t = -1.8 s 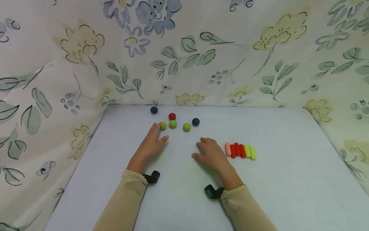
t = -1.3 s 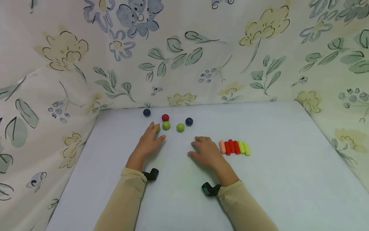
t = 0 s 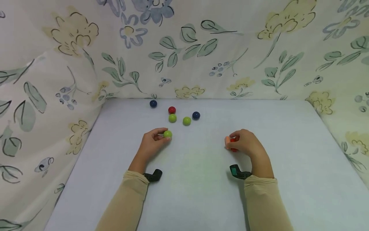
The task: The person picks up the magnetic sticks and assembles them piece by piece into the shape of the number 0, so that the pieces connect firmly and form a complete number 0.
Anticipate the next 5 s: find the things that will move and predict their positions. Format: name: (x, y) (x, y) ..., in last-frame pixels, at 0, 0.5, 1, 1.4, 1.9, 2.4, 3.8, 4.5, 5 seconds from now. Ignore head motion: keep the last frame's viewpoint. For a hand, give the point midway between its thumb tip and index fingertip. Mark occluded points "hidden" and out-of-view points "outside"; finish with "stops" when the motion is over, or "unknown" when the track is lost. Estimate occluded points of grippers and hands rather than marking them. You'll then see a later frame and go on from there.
green magnetic ball: (168, 135) (169, 136) (172, 141) (174, 142) (178, 144) stops
peach magnetic stick: (228, 142) (216, 140) (198, 146) (193, 143) (193, 143) (191, 144) stops
left hand: (168, 134) (170, 136) (174, 142) (176, 143) (180, 144) stops
right hand: (228, 142) (217, 142) (197, 148) (191, 146) stops

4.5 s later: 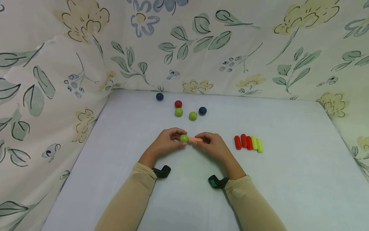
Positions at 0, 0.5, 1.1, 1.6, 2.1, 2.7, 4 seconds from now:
green magnetic ball: (184, 139) (184, 137) (183, 136) (183, 137) (181, 134) (179, 132) (176, 128)
peach magnetic stick: (195, 140) (195, 139) (195, 139) (195, 139) (192, 137) (191, 132) (188, 127)
left hand: (186, 139) (186, 138) (185, 137) (185, 137) (182, 135) (181, 132) (178, 127)
right hand: (195, 141) (195, 141) (194, 141) (195, 141) (194, 139) (194, 132) (192, 126)

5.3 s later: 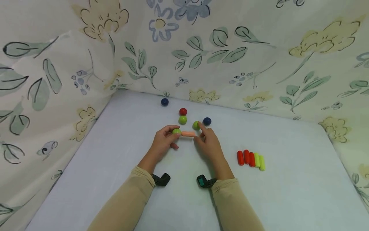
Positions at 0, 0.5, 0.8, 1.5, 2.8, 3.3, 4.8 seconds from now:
green magnetic ball: (197, 126) (195, 130) (199, 133) (199, 136) (200, 135) (200, 134) (203, 132)

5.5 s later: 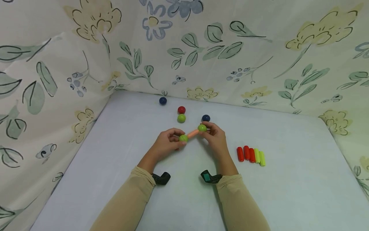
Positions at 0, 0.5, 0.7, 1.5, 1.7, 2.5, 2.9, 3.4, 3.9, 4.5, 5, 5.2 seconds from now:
green magnetic ball: (183, 139) (185, 143) (186, 145) (186, 150) (187, 155) (180, 162) stops
peach magnetic stick: (193, 133) (194, 136) (193, 138) (190, 142) (190, 144) (182, 150) stops
green magnetic ball: (202, 128) (200, 129) (198, 130) (194, 133) (193, 134) (184, 137) stops
red magnetic stick: (240, 154) (240, 154) (240, 154) (240, 154) (240, 154) (240, 154) (240, 154) (240, 153) (225, 147) (208, 140) (200, 139) (199, 139)
left hand: (185, 139) (187, 144) (188, 145) (189, 147) (189, 146) (185, 136) stops
right hand: (201, 127) (200, 128) (198, 129) (195, 132) (193, 133) (185, 138) (214, 138) (242, 152) (225, 149) (205, 142) (196, 140) (195, 140)

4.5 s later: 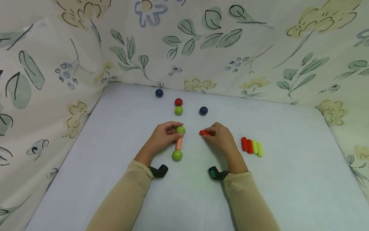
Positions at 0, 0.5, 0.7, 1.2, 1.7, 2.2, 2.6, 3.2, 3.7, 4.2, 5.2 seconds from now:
green magnetic ball: (177, 155) (177, 157) (177, 156) (179, 157) (180, 158) (180, 158) (180, 157) (179, 156) (178, 155) (182, 158) (180, 163)
green magnetic ball: (180, 130) (182, 132) (182, 132) (182, 132) (183, 132) (182, 132) (182, 132) (181, 131) (181, 130) (181, 132) (175, 136)
red magnetic stick: (206, 133) (197, 133) (197, 133) (194, 133) (194, 133) (194, 133) (194, 133) (194, 132) (193, 132) (193, 132) (188, 133)
right hand: (203, 135) (193, 133) (192, 134) (190, 135) (192, 133) (192, 133) (192, 132) (193, 131) (193, 132) (193, 132) (187, 133)

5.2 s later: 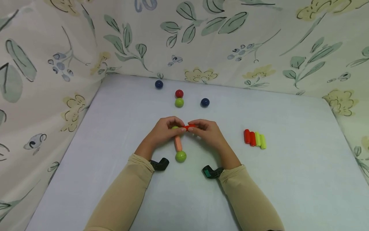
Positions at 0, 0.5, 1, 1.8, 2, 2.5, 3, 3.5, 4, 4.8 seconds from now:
dark blue magnetic ball: (205, 103) (205, 103) (205, 103) (204, 110) (203, 116) (197, 121) stops
right hand: (188, 126) (190, 126) (195, 121) (200, 110) (200, 115) (197, 120) stops

